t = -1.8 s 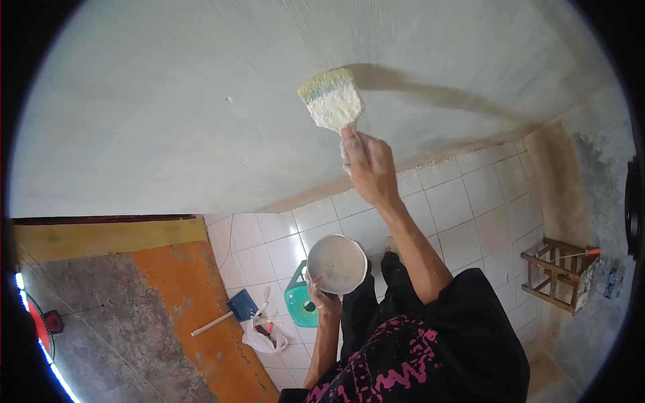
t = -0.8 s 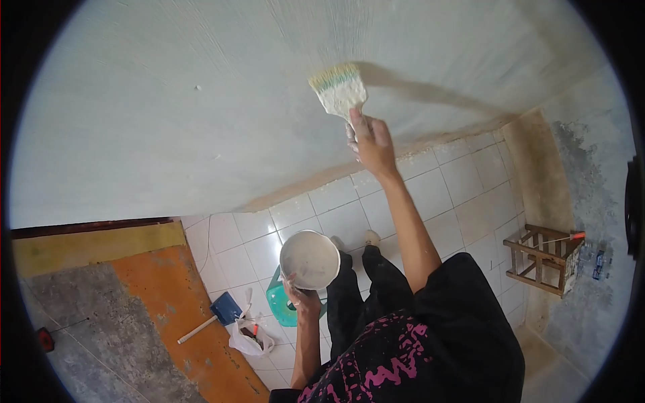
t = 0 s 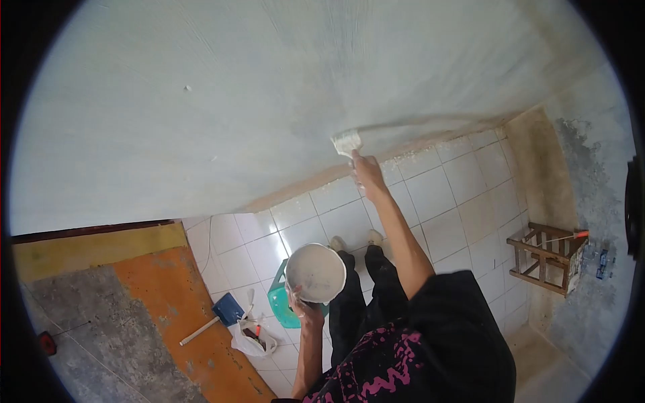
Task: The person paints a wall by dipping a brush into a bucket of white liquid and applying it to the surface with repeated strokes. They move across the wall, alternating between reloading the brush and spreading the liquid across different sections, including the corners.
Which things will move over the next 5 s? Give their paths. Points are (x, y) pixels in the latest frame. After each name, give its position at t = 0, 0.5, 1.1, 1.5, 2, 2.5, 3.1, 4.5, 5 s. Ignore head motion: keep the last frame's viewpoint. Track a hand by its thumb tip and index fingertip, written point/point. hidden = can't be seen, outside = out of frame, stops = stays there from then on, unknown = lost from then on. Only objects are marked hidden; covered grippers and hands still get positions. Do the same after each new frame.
wide paint-covered brush: (348, 145) (355, 171) (369, 113) (354, 172) (326, 116) (358, 146) (407, 110) (356, 162) (350, 159)
small white paint bucket: (315, 274) (319, 273) (320, 272) (319, 269) (317, 263) (319, 261) (324, 251) (313, 218) (294, 245)
left hand: (300, 290)/(296, 275) (300, 287)/(297, 272) (303, 287)/(299, 274) (307, 286)/(296, 275) (302, 279)/(292, 266) (296, 278)/(292, 259) (296, 268)/(300, 249) (287, 227)/(289, 215) (270, 255)/(272, 242)
right hand: (354, 150)/(352, 165) (355, 168)/(357, 179) (370, 139)/(364, 161) (353, 177)/(356, 180) (347, 133)/(339, 159) (364, 161)/(362, 175) (432, 160)/(419, 185) (372, 181)/(373, 191) (353, 166)/(352, 176)

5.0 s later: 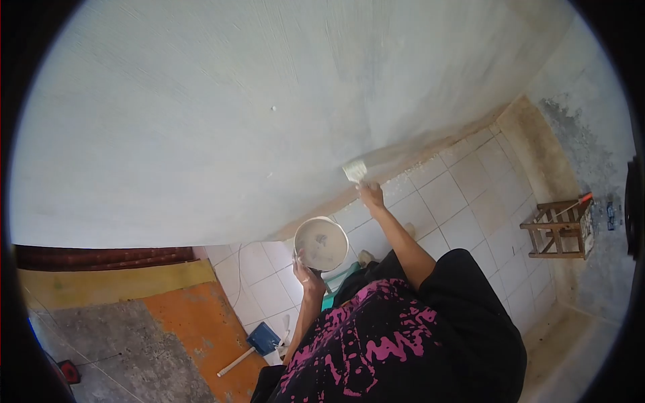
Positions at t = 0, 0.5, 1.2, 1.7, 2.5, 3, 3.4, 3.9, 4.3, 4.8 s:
wide paint-covered brush: (356, 172) (336, 115) (343, 149) (350, 165) (323, 89) (373, 196) (347, 151) (246, 39) (340, 233) (334, 224)
small white paint bucket: (321, 245) (327, 242) (325, 245) (322, 240) (320, 237) (317, 242) (322, 238) (327, 231) stops
left hand: (303, 254)/(302, 246) (305, 252)/(308, 243) (311, 256)/(309, 248) (299, 249)/(305, 241) (299, 246)/(303, 235) (297, 250)/(300, 239) (301, 248)/(305, 237) (301, 243)/(307, 230) stops
right hand: (359, 177)/(360, 186) (353, 139)/(349, 157) (352, 158)/(354, 170) (357, 173)/(360, 186) (343, 116)/(349, 146) (371, 194)/(370, 202) (350, 156)/(348, 164) (291, 88)/(289, 121) (352, 226)/(359, 219) (347, 220)/(347, 212)

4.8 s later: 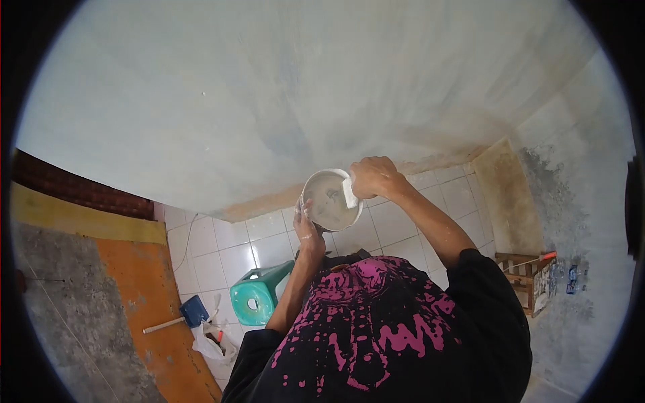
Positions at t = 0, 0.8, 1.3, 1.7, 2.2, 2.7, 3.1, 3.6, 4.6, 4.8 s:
wide paint-covered brush: (350, 191) (355, 175) (355, 186) (352, 200) (350, 190) (348, 189) (347, 189) (342, 204) (353, 179) (355, 181)
right hand: (365, 190)/(363, 184) (371, 189)/(378, 190) (372, 188)/(378, 180) (365, 189)/(363, 183) (361, 183)/(357, 179) (345, 194)/(344, 194) (367, 190)/(365, 188) (361, 204)/(360, 199) (378, 189)/(377, 181) (376, 183)/(375, 180)

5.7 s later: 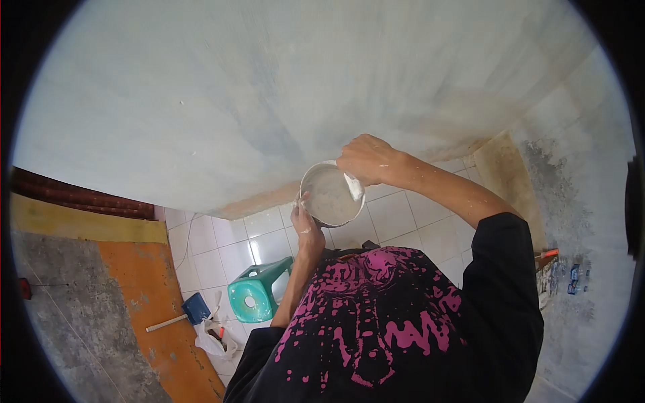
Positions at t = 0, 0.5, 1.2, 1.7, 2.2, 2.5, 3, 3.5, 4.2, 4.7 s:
wide paint-covered brush: (354, 185) (347, 178) (345, 184) (336, 182) (343, 184) (352, 161) (344, 131) (359, 163) (352, 111) (351, 143)
small white paint bucket: (332, 194) (331, 194) (330, 194) (331, 195) (328, 199) (317, 204) (300, 211) (298, 200) (302, 207) (298, 210)
left hand: (303, 197)/(307, 191) (303, 196)/(306, 191) (306, 194)/(306, 189) (305, 196)/(307, 191) (304, 203)/(307, 198) (296, 208)/(298, 204) (278, 214)/(281, 213) (281, 204)/(277, 200) (288, 212)/(282, 206) (278, 211)/(275, 208)
right hand: (360, 170)/(361, 170) (374, 171)/(360, 166) (374, 188)/(365, 172) (366, 187)/(357, 178) (363, 191)/(362, 184) (358, 171)/(357, 179) (351, 138)/(351, 148) (356, 165)/(360, 175) (354, 126)/(354, 144) (350, 142)/(349, 146)

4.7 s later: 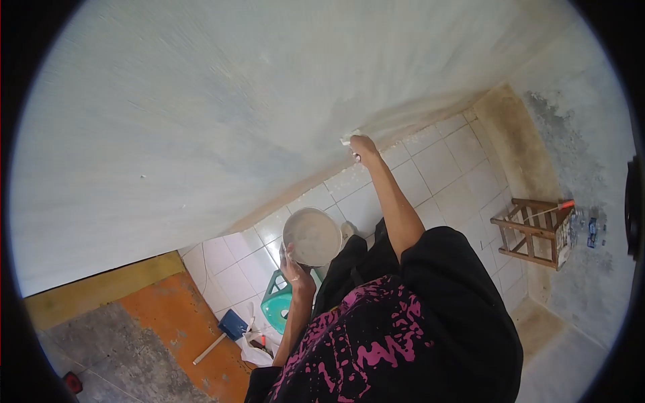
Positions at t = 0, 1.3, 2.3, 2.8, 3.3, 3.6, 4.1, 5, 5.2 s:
wide paint-covered brush: (350, 139) (381, 123) (353, 162) (345, 120) (350, 149) (343, 133) (396, 118) (451, 58) (471, 98)
small white paint bucket: (311, 238) (313, 231) (306, 237) (308, 235) (304, 242) (308, 243) (313, 235) (363, 218) (385, 211)
left hand: (291, 249)/(286, 240) (289, 244)/(291, 234) (282, 250)/(287, 238) (281, 249)/(288, 236) (279, 258)/(284, 245) (280, 258)/(289, 244) (284, 251)/(292, 235) (334, 229)/(339, 216) (358, 220)/(360, 209)
right hand: (349, 139)/(348, 144) (390, 137)/(391, 152) (356, 163)/(358, 172) (357, 142)/(353, 163) (350, 154)/(352, 159) (347, 141)/(349, 152) (397, 129)/(393, 143) (468, 89)/(463, 101) (479, 132)/(473, 141)

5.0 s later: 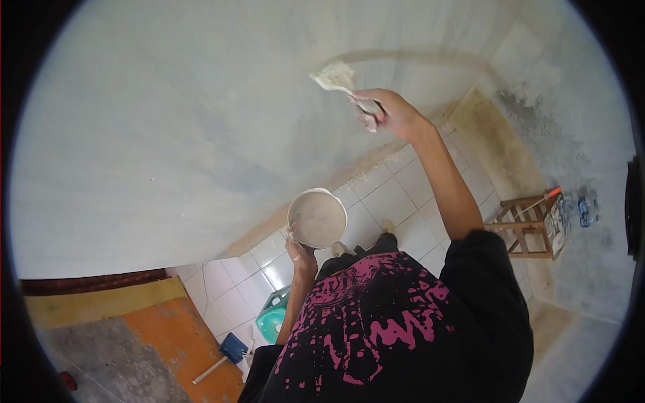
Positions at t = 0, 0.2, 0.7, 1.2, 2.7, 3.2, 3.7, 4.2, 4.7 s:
wide paint-covered brush: (337, 80) (377, 104) (397, 152) (403, 163) (365, 51) (376, 137) (351, 49) (358, 98) (376, 34)
small white paint bucket: (317, 219) (336, 211) (366, 191) (383, 177) (357, 195) (337, 198) (340, 187) (332, 185) (337, 182)
left hand: (292, 228)/(299, 219) (311, 219)/(316, 213) (344, 201)/(345, 194) (367, 184)/(357, 181) (344, 210)/(336, 205) (317, 208)/(315, 204) (318, 194)/(319, 191) (312, 195)/(312, 189) (318, 192)/(317, 187)
right hand: (355, 97)/(354, 108) (389, 129)/(387, 138) (415, 152)/(415, 151) (417, 159)/(411, 156) (376, 62)/(373, 72) (376, 139)/(374, 143) (364, 48)/(363, 55) (366, 113)/(368, 120) (395, 47)/(386, 60)

